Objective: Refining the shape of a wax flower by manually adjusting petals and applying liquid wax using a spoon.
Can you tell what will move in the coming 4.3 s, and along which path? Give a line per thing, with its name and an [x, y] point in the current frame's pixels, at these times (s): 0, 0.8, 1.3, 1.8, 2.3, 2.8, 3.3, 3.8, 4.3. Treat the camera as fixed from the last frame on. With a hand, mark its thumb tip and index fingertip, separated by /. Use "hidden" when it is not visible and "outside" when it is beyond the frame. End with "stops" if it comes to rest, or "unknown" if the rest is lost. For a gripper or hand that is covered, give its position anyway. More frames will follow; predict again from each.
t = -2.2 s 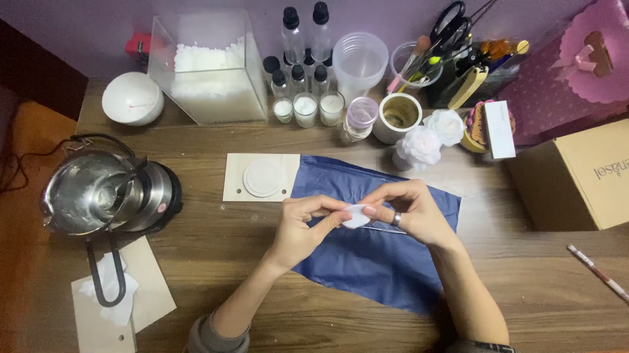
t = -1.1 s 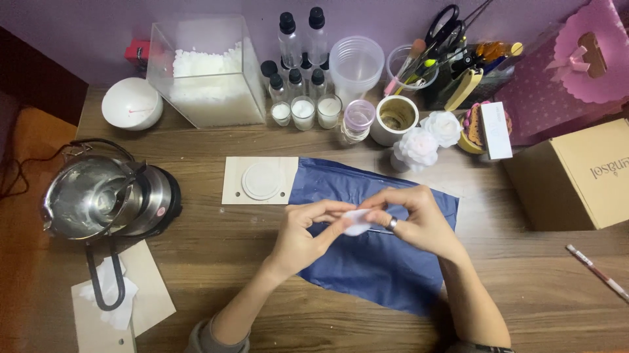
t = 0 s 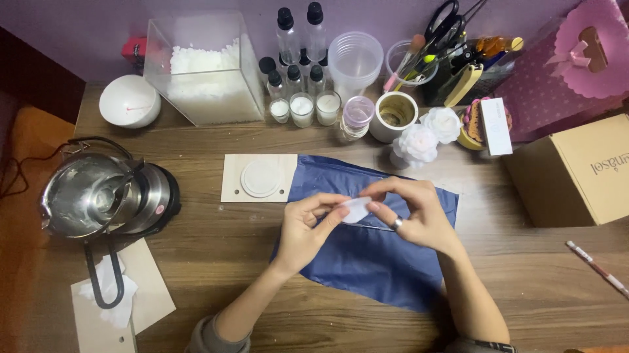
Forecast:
single white wax petal: [355, 210] [356, 224] [358, 230] [361, 241] [361, 239] [357, 230] [361, 224] [358, 214] [360, 222]
left hand: [349, 209]/[352, 198] [350, 220]/[352, 211] [350, 228]/[349, 219] [355, 237]/[356, 231] [358, 235]/[360, 229] [355, 229]/[355, 222] [353, 225]/[351, 222] [352, 215]/[348, 215] [358, 224]/[354, 225]
right hand: [367, 204]/[362, 194] [364, 232]/[363, 225] [384, 229]/[373, 205] [368, 228]/[364, 226] [364, 229]/[364, 231] [356, 225]/[358, 223] [355, 221]/[354, 219] [348, 207]/[346, 212] [353, 221]/[357, 222]

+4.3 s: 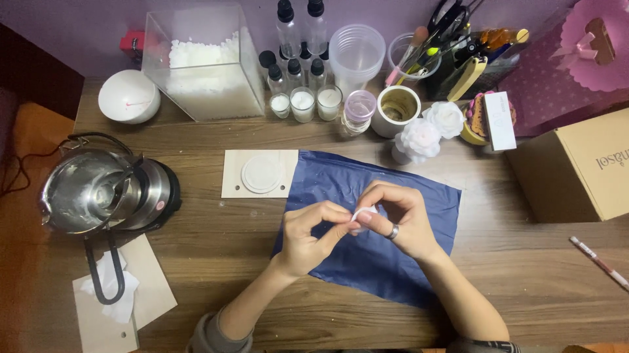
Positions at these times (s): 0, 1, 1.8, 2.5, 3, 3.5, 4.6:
single white wax petal: [361, 218] [361, 223] [358, 220] [358, 214] [343, 206] stops
left hand: [359, 220]/[355, 221] [351, 220]/[351, 211] [351, 216]/[351, 216] [352, 216]/[348, 210] [353, 213]/[344, 208] [355, 211]/[350, 214] [350, 207]/[346, 222]
right hand: [354, 216]/[357, 217] [354, 223]/[357, 219] [351, 215]/[353, 222] [371, 201]/[363, 193] [351, 211]/[354, 208] [356, 208]/[356, 209] [357, 208]/[356, 210]

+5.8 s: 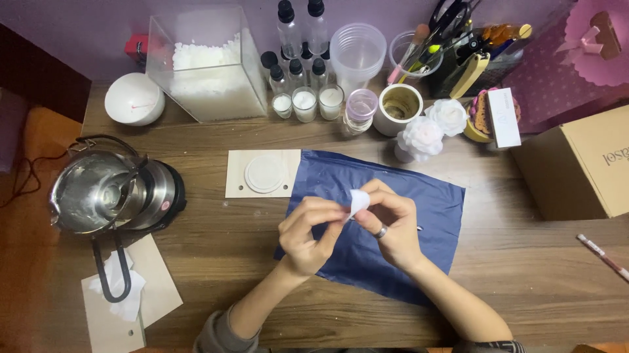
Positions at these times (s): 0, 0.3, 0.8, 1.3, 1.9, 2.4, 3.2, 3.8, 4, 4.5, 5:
single white wax petal: [358, 202] [360, 198] [358, 197] [348, 188] [356, 185] [571, 128] [592, 131] [521, 119] [488, 123] [429, 150] [419, 159]
large white wax flower with wick: [421, 138] [421, 138] [421, 138] [421, 138] [421, 138] [431, 142] [428, 137] [396, 101] [379, 119] [344, 134] [376, 204]
left hand: [349, 211]/[349, 215] [343, 208]/[345, 213] [346, 206]/[346, 207] [335, 195]/[342, 191] [343, 194]/[347, 194] [411, 166]/[436, 134] [422, 151]/[433, 128] [386, 93]/[382, 91] [365, 111]/[380, 122] [332, 134]/[332, 124] [369, 228]/[377, 234]
right hand: [352, 210]/[350, 209] [349, 206]/[348, 207] [347, 204]/[347, 208] [342, 202]/[349, 199] [353, 194]/[353, 192] [557, 137]/[548, 137] [575, 137]/[568, 140] [512, 128]/[514, 133] [478, 132]/[479, 135] [427, 152]/[420, 155] [417, 167]/[404, 166]

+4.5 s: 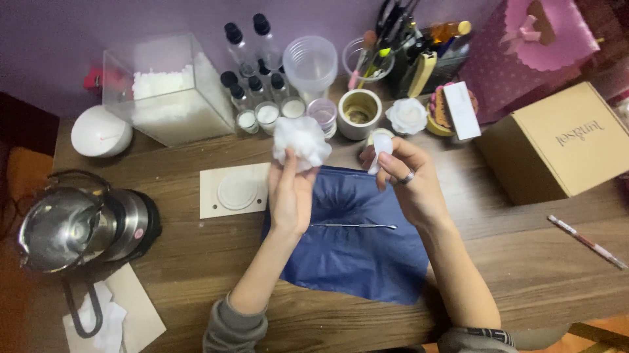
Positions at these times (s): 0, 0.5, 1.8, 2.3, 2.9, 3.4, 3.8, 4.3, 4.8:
single white wax petal: [380, 150] [375, 160] [376, 160] [376, 154] [390, 152] [367, 164] [358, 170] [356, 175] [352, 181]
large white wax flower with wick: [301, 143] [332, 208] [332, 189] [330, 179] [329, 185] [334, 189] stops
left hand: [288, 144]/[290, 134] [325, 234]/[333, 239] [319, 190]/[269, 135] [314, 198]/[279, 130] [332, 206]/[285, 131] [341, 210]/[308, 144] [336, 209]/[301, 144] [341, 209]/[310, 137] [338, 213]/[305, 140]
right hand: [378, 153]/[374, 156] [373, 168]/[364, 167] [377, 168]/[364, 172] [377, 159]/[365, 165] [386, 160]/[385, 157] [354, 173]/[362, 164] [352, 178]/[354, 170] [353, 184]/[358, 179] [357, 191]/[356, 188]

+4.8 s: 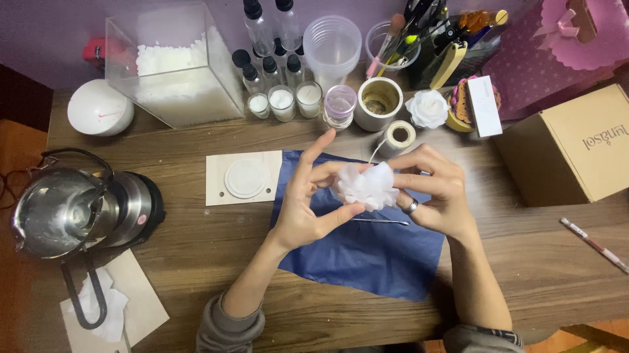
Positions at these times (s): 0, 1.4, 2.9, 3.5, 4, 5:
large white wax flower with wick: [367, 186] [369, 196] [352, 171] [351, 173] [352, 176] [359, 172]
left hand: [362, 210]/[331, 130] [366, 216]/[358, 146] [352, 192]/[326, 141] [353, 196]/[323, 142] [356, 200]/[318, 141] [326, 200]/[320, 132]
right hand: [384, 189]/[381, 185] [388, 183]/[386, 187] [367, 206]/[367, 169] [355, 195]/[365, 172] [354, 202]/[363, 170] [374, 182]/[367, 161]

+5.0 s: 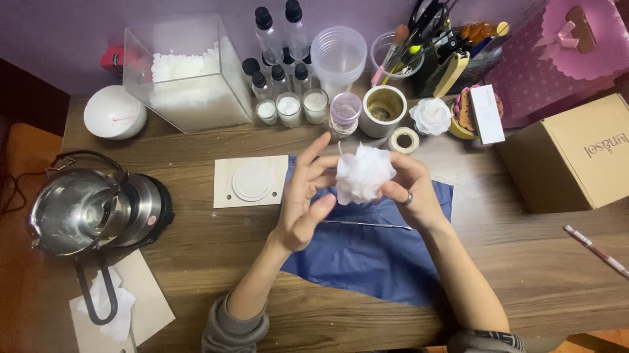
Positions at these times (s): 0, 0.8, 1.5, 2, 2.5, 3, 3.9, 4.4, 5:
large white wax flower with wick: [364, 175] [362, 188] [361, 196] [362, 197] [361, 200] [359, 199] [359, 193] [351, 176] [349, 171]
left hand: [332, 199]/[327, 135] [361, 211]/[341, 146] [363, 214]/[360, 155] [365, 217]/[361, 150] [364, 219]/[366, 160] [365, 218]/[366, 170] [367, 214]/[361, 187] [355, 186]/[355, 169] [355, 178]/[359, 165]
right hand: [379, 184]/[371, 164] [378, 209]/[370, 170] [383, 178]/[375, 183] [381, 184]/[376, 183] [384, 180]/[374, 179] [379, 184]/[375, 176] [370, 194]/[369, 178] [362, 195]/[352, 148] [366, 179]/[347, 165]

